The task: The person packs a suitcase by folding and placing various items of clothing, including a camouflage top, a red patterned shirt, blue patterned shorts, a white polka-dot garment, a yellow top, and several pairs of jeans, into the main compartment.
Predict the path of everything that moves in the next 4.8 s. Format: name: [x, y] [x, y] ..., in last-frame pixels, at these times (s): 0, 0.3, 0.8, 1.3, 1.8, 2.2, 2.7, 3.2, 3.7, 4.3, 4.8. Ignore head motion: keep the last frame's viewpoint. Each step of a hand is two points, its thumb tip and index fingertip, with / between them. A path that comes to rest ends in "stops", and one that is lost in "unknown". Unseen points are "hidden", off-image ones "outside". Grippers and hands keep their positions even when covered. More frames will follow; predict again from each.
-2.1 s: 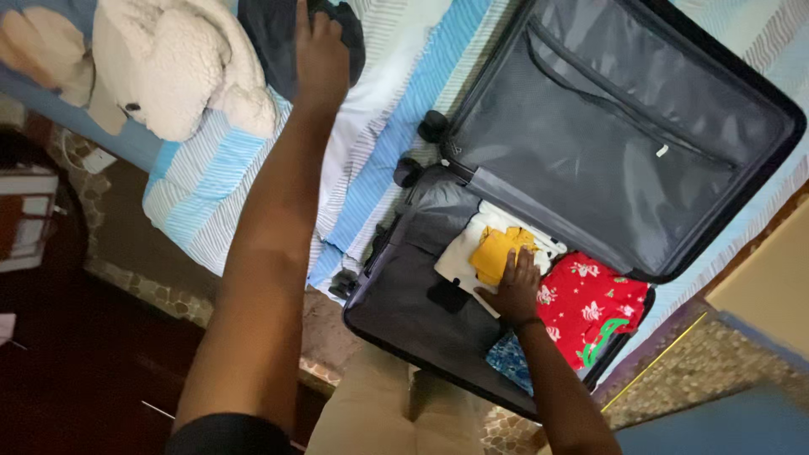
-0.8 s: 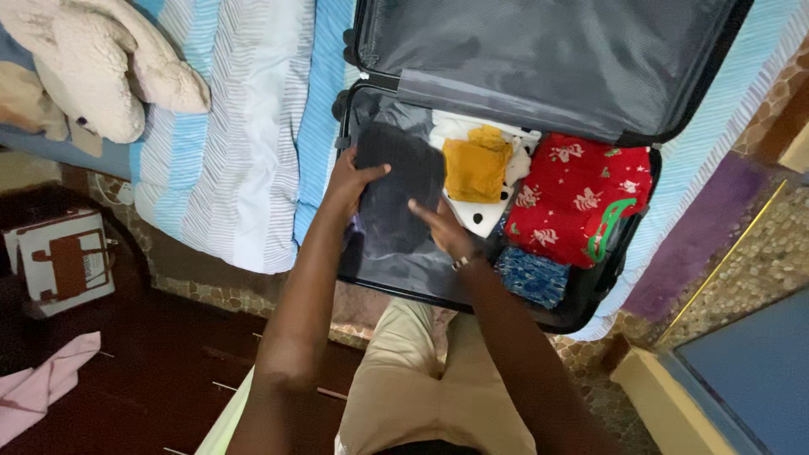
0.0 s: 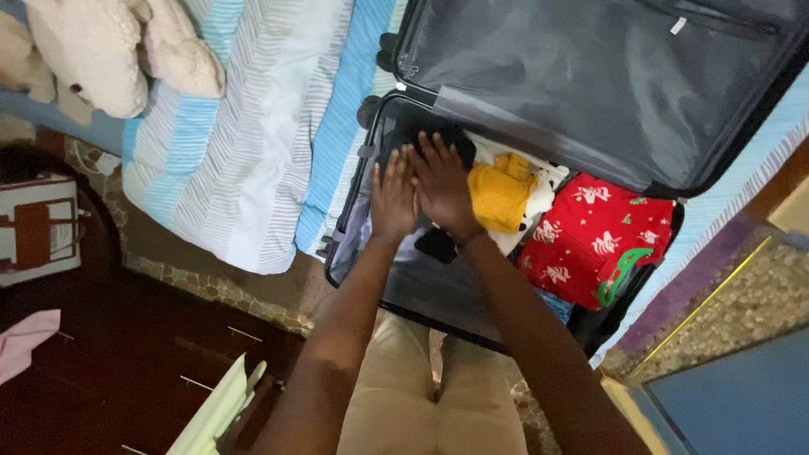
cream fleece baby suit: [114, 51] [114, 51] [114, 51] [114, 51] [114, 51] [114, 51] outside [142, 141] [246, 349] outside [259, 392]
left hand: [416, 193]/[406, 155] [430, 218]/[395, 173] [413, 220]/[398, 178] [413, 212]/[404, 177] [406, 208]/[403, 175] [359, 174]/[344, 151] [126, 21]/outside [277, 210]/[247, 185] [264, 304]/[246, 270] [247, 341]/[210, 323] [141, 380]/[66, 311]
right hand: [415, 180]/[413, 145] [404, 175]/[410, 134] [408, 176]/[415, 137] [404, 165]/[407, 128] [403, 161]/[407, 126] [408, 193]/[414, 159] [408, 294]/[403, 267] [329, 282]/[347, 237] [375, 308]/[367, 264] [360, 336]/[358, 310] [431, 223]/[420, 198]

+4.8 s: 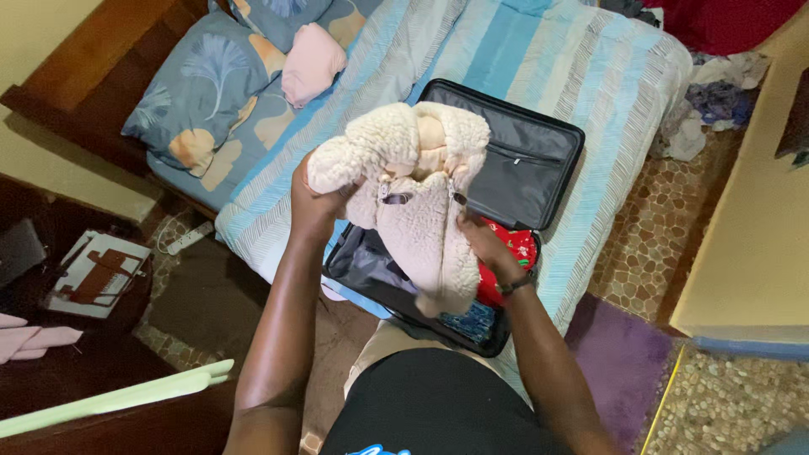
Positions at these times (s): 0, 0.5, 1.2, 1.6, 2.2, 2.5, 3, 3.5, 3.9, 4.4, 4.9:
cream fleece baby suit: [411, 196] [432, 196] [454, 200] [450, 193] [422, 212] [456, 217] [444, 200] [460, 137] [497, 266] [525, 251] [529, 252]
left hand: [364, 180]/[345, 148] [359, 175]/[350, 152] [371, 183]/[366, 150] [386, 192]/[381, 150] [375, 213]/[387, 169] [374, 211]/[342, 173] [398, 202]/[399, 187] [398, 189]/[386, 151] [481, 298]/[476, 287] [502, 261]/[493, 258] [513, 250]/[496, 244]
right hand: [460, 219]/[450, 217] [547, 171]/[541, 139] [621, 155]/[597, 133] [560, 154]/[559, 154] [505, 202]/[476, 185] [518, 193]/[490, 170] [497, 149]/[471, 143] [529, 145]/[499, 131] [533, 247]/[531, 250] [545, 222]/[552, 222] [550, 226]/[557, 230]

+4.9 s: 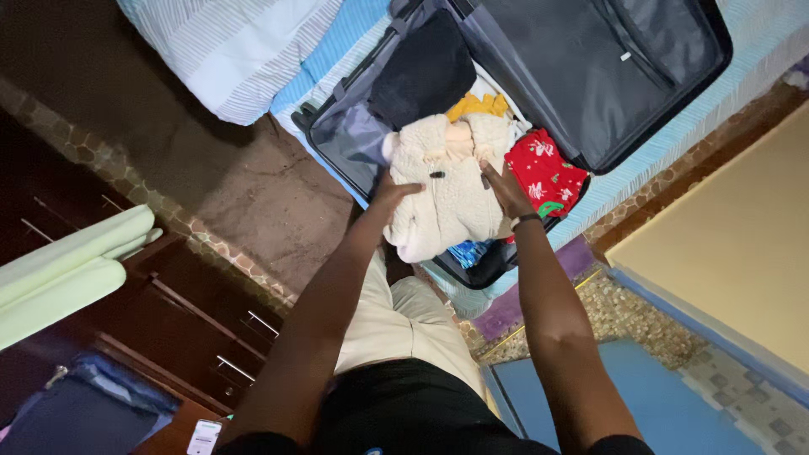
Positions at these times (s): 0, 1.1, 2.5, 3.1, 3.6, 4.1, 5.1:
cream fleece baby suit: [445, 185] [393, 163] [332, 183] [324, 181] [278, 141] stops
left hand: [423, 188]/[405, 162] [365, 212]/[366, 156] [290, 204]/[320, 118] [285, 194]/[306, 119] [290, 207]/[311, 176] [289, 228]/[291, 190] [297, 247]/[283, 203]
right hand: [482, 162]/[490, 155] [377, 256]/[371, 210] [343, 240]/[360, 169] [343, 243]/[355, 175] [318, 271]/[328, 226] [318, 287]/[321, 245] [356, 273]/[357, 241]

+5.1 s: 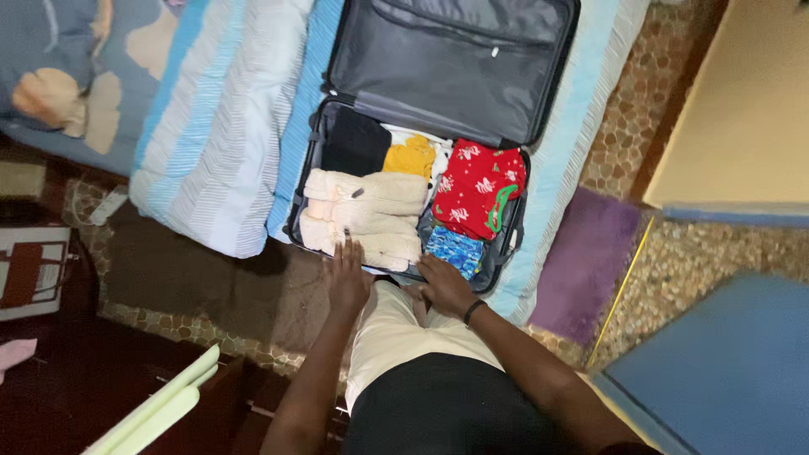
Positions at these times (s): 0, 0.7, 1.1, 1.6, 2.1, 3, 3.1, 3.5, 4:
left hand: [373, 276]/[355, 242] [333, 277]/[312, 250] [332, 278]/[310, 254] [323, 283]/[308, 261] [315, 279]/[307, 260] [278, 268]/[269, 252] [276, 261]/[268, 244] [223, 137]/[216, 118] outside
right hand: [423, 290]/[419, 263] [435, 260]/[429, 240] [430, 260]/[423, 243] [403, 255]/[395, 236] [383, 248]/[375, 225] [302, 191]/[291, 172] [306, 180]/[302, 149] [298, 161]/[335, 137] [301, 150]/[332, 137]

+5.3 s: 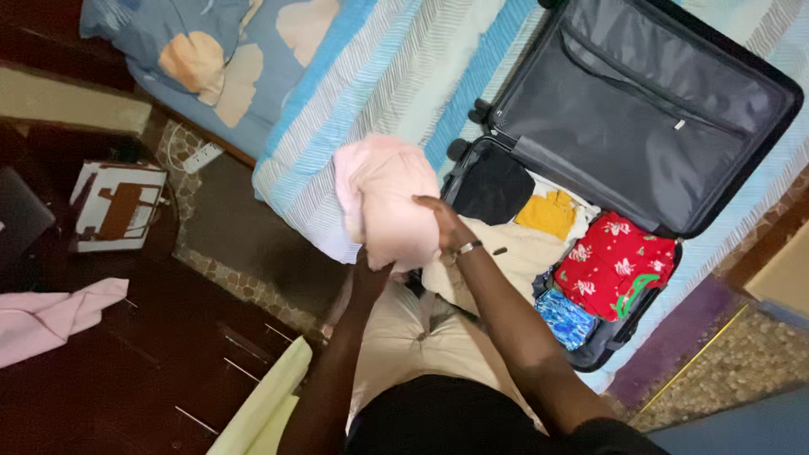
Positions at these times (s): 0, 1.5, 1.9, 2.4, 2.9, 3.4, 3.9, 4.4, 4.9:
folded pale pink garment: [389, 202] [538, 311] [564, 243] [568, 238] [577, 241] [607, 222] [615, 232] [592, 239] [592, 239]
left hand: [396, 257]/[387, 236] [610, 341]/[614, 284] [589, 302]/[590, 243] [596, 296]/[579, 240] [586, 292]/[574, 248] [552, 257]/[571, 233] [586, 244]/[594, 225] [652, 308]/[641, 269] [616, 308]/[625, 274]
right hand: [417, 198]/[408, 203] [608, 307]/[582, 289] [624, 284]/[610, 278] [598, 275]/[623, 260] [573, 316]/[601, 282] [603, 268]/[607, 235] [633, 263]/[647, 232] [637, 265]/[656, 228] [634, 266]/[661, 228]

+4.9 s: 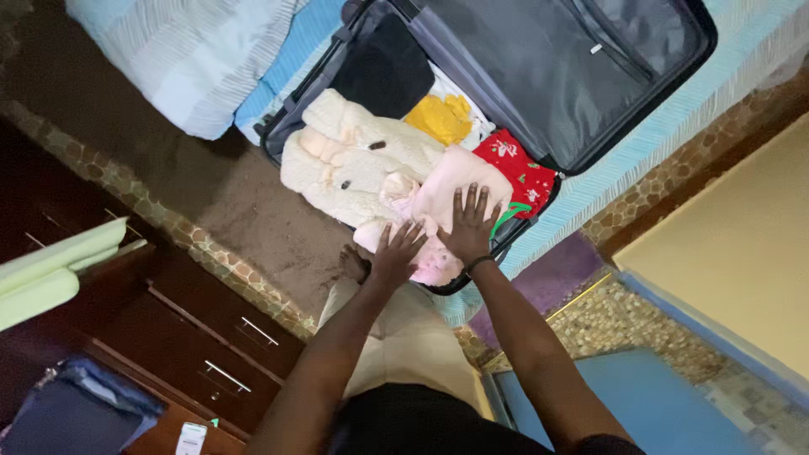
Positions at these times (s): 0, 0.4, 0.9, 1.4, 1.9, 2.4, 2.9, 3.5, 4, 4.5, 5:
folded dark gray-blue jeans: [73, 417] [73, 417] [73, 417] [73, 417] [73, 417] [46, 385] [66, 395] [185, 337] [250, 290] [306, 229] [303, 125]
left hand: [415, 270]/[425, 236] [378, 288]/[380, 255] [218, 396]/[190, 366] [162, 431]/[160, 420] outside outside outside outside [85, 420]/[108, 400] [160, 279]/[173, 254] [174, 118]/[171, 85]
right hand: [435, 227]/[460, 188] [413, 221]/[427, 188] [226, 331]/[214, 296] [124, 427]/[112, 412] outside outside outside outside [141, 451]/[164, 396] [261, 317]/[290, 286] [278, 188]/[303, 170]

